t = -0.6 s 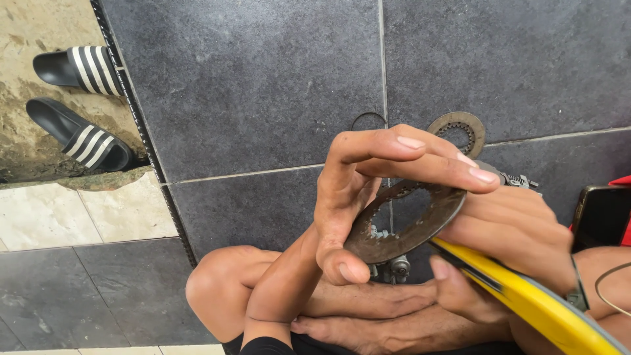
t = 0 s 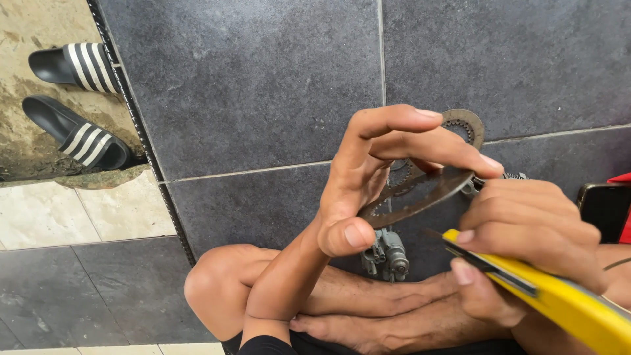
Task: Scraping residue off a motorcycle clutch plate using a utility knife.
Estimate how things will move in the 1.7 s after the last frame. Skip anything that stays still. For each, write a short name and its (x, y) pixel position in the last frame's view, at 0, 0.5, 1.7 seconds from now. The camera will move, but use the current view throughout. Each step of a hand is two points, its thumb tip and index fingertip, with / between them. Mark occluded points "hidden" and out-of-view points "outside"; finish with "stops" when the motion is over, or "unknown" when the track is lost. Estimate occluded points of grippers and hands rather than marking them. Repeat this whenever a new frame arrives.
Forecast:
dark metal clutch plate: (416, 198) (409, 174) (419, 175)
yellow utility knife: (547, 294) (522, 271) (514, 262)
left hand: (363, 233)/(427, 124) (355, 202)/(420, 104) (387, 212)/(427, 103)
right hand: (457, 268)/(470, 245) (431, 228)/(452, 207) (426, 228)/(438, 203)

